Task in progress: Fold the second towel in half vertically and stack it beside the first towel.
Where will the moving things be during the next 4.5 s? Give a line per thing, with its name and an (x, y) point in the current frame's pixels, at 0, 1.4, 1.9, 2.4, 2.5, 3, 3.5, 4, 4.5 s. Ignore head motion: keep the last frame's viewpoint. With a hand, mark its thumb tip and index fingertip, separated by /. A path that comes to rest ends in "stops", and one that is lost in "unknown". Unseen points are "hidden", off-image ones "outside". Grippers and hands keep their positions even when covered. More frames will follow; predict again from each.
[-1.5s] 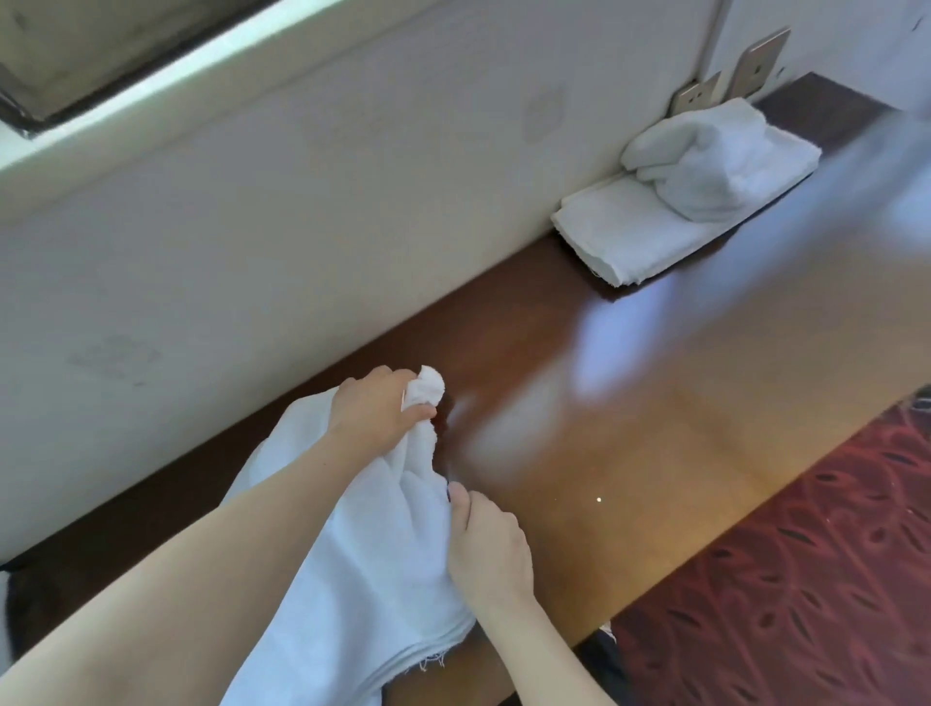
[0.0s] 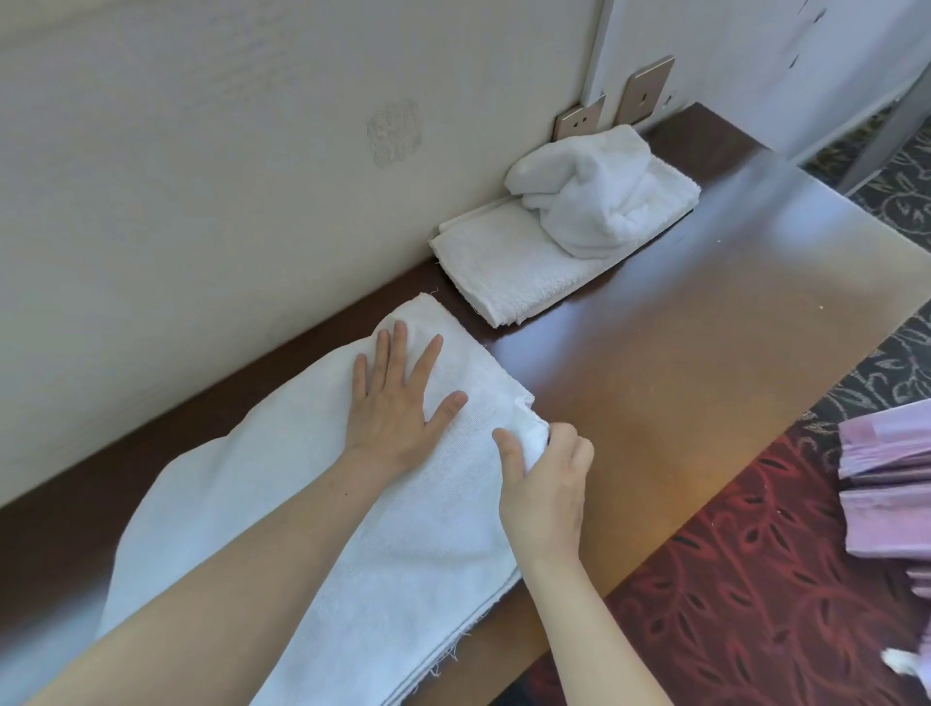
white towel with frayed edges: (335, 531) (386, 499) (393, 499) (354, 520) (353, 522) (353, 521) (387, 538) stops
left hand: (458, 391)/(433, 333) (446, 294)/(430, 295) (452, 304)/(419, 314) (470, 376)/(451, 330) (467, 373)/(449, 329) (472, 372)/(453, 324) (430, 365)/(412, 318) (269, 472)/(250, 421) (88, 693)/(115, 627)
right hand: (500, 428)/(533, 439) (558, 447)/(601, 432) (559, 442)/(595, 445) (525, 463)/(535, 417) (529, 470)/(537, 417) (527, 428)/(549, 397) (451, 427)/(462, 375) (355, 425)/(392, 379) (134, 586)/(171, 528)

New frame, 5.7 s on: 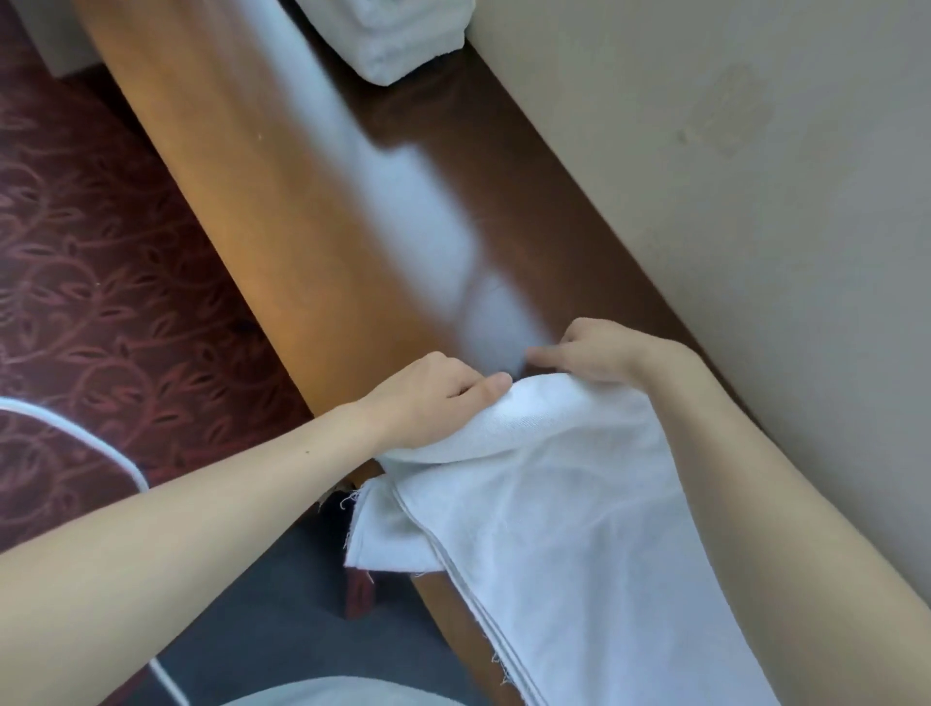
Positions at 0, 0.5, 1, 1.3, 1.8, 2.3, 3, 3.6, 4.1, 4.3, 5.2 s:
white towel with frayed edges: (596, 560) (605, 592) (590, 566) (582, 527) (546, 482) (542, 463) (541, 434) (538, 411) (531, 408) (530, 404) (526, 414)
left hand: (508, 376)/(446, 397) (495, 429)/(497, 446) (518, 438)/(487, 441) (525, 361)/(525, 360) (482, 250)/(464, 297) (500, 256)/(498, 271) (486, 209)/(461, 229) (452, 213)/(431, 220) (397, 224)/(353, 239) (385, 244)/(358, 246) (359, 262)/(329, 255)
right hand: (525, 351)/(573, 376) (529, 407)/(550, 425) (556, 315)/(575, 340) (575, 241)/(583, 272) (541, 227)/(545, 257) (529, 181)/(545, 221) (546, 161)/(548, 196) (556, 133)/(565, 167) (526, 144)/(544, 182) (522, 156)/(542, 178) (524, 158)/(519, 161)

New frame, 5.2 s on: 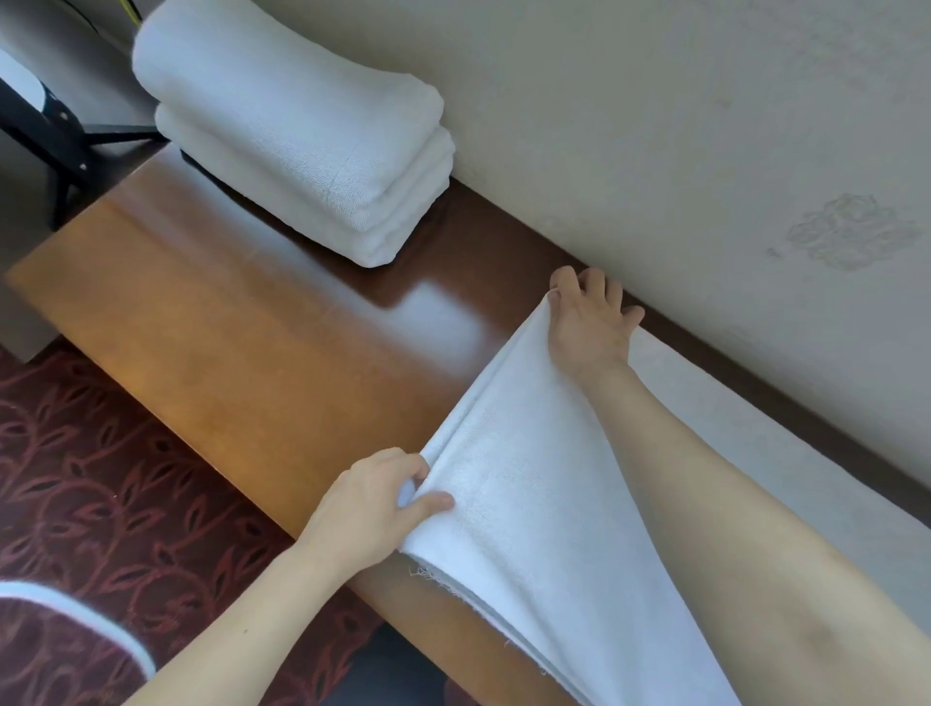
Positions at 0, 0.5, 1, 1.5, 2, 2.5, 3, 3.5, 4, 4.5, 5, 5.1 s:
white towel with frayed edges: (669, 560) (658, 555) (672, 577) (672, 577) (672, 577) (672, 577) (672, 577) (672, 577) (672, 577) (685, 586) (695, 589) (700, 599)
left hand: (453, 495)/(417, 500) (402, 489)/(375, 493) (461, 428)/(449, 398) (512, 387)/(514, 337) (632, 472)/(641, 417) (666, 518)/(652, 444) (624, 463)/(602, 398) (794, 546)/(799, 489) (669, 416)/(640, 353) (756, 438)/(718, 404) (629, 332)/(556, 322) (638, 329)/(557, 319)
right hand: (569, 294)/(560, 293) (548, 293)/(546, 279) (555, 333)/(585, 296) (687, 460)/(723, 424) (730, 498)/(770, 461) (904, 636)/outside outside outside outside (919, 547)/(911, 549) outside outside

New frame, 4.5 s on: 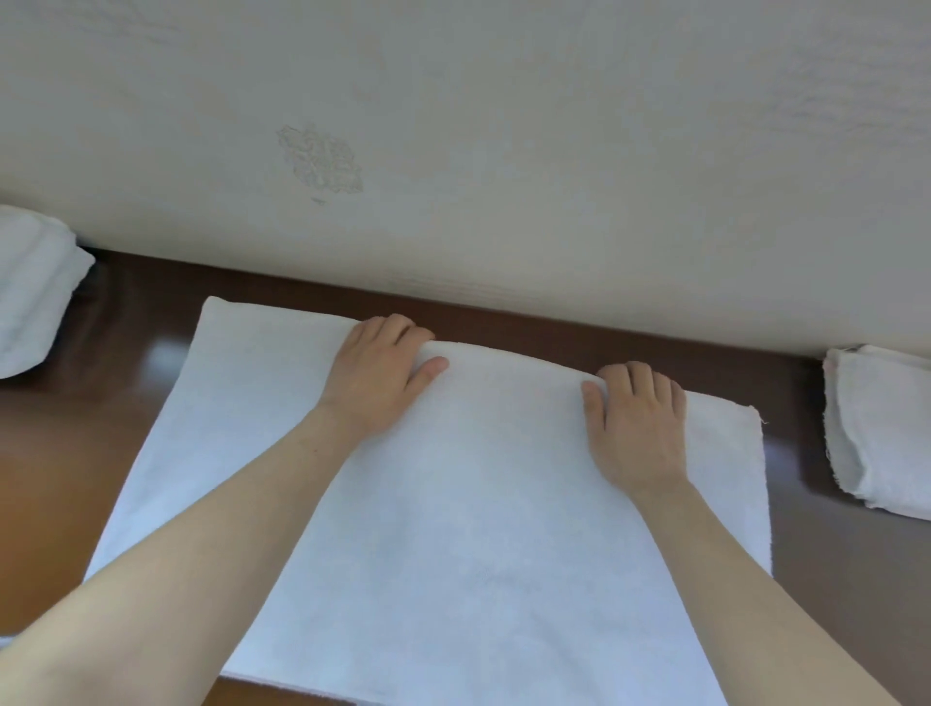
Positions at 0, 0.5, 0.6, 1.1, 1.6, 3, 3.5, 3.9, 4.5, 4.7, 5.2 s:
white towel with frayed edges: (458, 517) (423, 520) (409, 529) (277, 518) (339, 552) (354, 504) (375, 508) (422, 506) (427, 518) (432, 529) (447, 521)
left hand: (438, 357)/(420, 342) (265, 320)/(214, 341) (245, 316)/(191, 339) outside outside (367, 427)/(371, 362) (603, 447)/(602, 381) (639, 452)/(637, 390) (682, 462)/(688, 422) (745, 527)/(687, 520) (784, 513)/(730, 479)
right hand: (596, 383)/(610, 386) (607, 379)/(642, 433) (625, 388)/(650, 451) (792, 223)/(792, 323) outside (536, 418)/(564, 377) (664, 484)/(691, 503) (712, 485)/(717, 524) (705, 618)/(696, 671) (700, 650)/(705, 693) (715, 684)/outside

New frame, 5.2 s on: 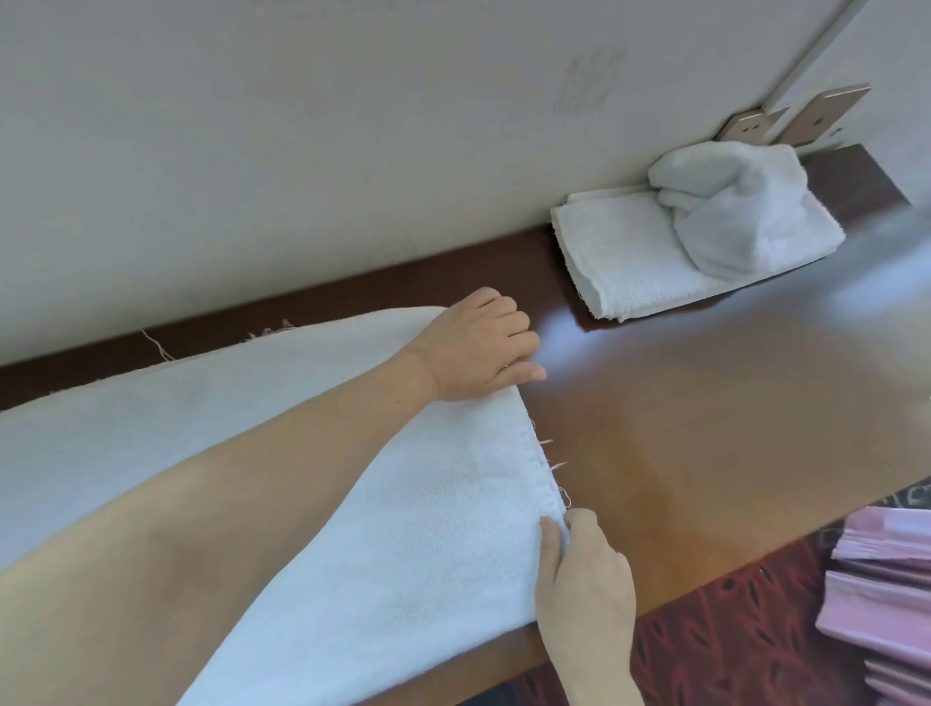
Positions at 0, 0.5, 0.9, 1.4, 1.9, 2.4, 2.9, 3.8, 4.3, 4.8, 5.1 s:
white towel with frayed edges: (240, 524) (250, 518) (249, 513) (237, 511) (237, 511) (194, 536) (197, 548) (165, 550) (189, 542) (145, 562) (150, 556)
left hand: (540, 359)/(503, 353) (465, 363)/(468, 313) (460, 318)/(447, 278) (467, 427)/(473, 370) (370, 470)/(382, 405) (310, 558)/(321, 473) (338, 368)/(312, 438) outside outside outside outside
right hand: (550, 521)/(557, 542) (452, 470)/(475, 416) (479, 486)/(506, 435) (481, 489)/(509, 435) (502, 513)/(544, 471) (487, 471)/(521, 496) (249, 612)/(312, 619) outside outside (89, 631)/(159, 611) (147, 591)/(188, 613)

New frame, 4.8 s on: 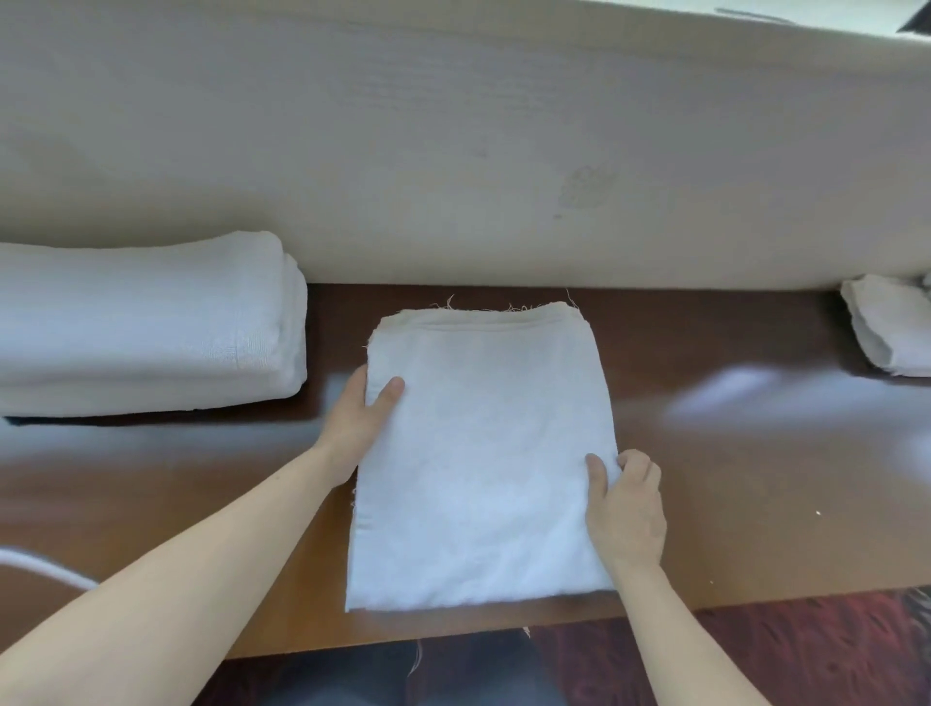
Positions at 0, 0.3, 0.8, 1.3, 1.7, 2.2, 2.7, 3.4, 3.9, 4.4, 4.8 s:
white towel with frayed edges: (484, 451) (482, 450) (474, 458) (500, 454) (503, 461) (500, 443) (491, 424) (493, 429) (496, 433) (505, 434) (511, 425)
left hand: (400, 375)/(394, 363) (410, 369)/(403, 358) (427, 377)/(412, 359) (437, 376)/(426, 360) (441, 322)/(434, 326) (411, 371)/(405, 407) (422, 487)/(401, 528) (449, 530)/(426, 560) (460, 537)/(419, 545) (454, 522)/(448, 505) (431, 446)/(424, 437)
right hand: (596, 459)/(621, 464) (621, 448)/(626, 474) (578, 415)/(603, 418) (625, 391)/(627, 409) (595, 340)/(608, 346) (598, 376)/(622, 364) (626, 487)/(646, 478) (626, 513)/(648, 497) (657, 516)/(651, 501) (641, 509)/(654, 472) (661, 463)/(639, 450)

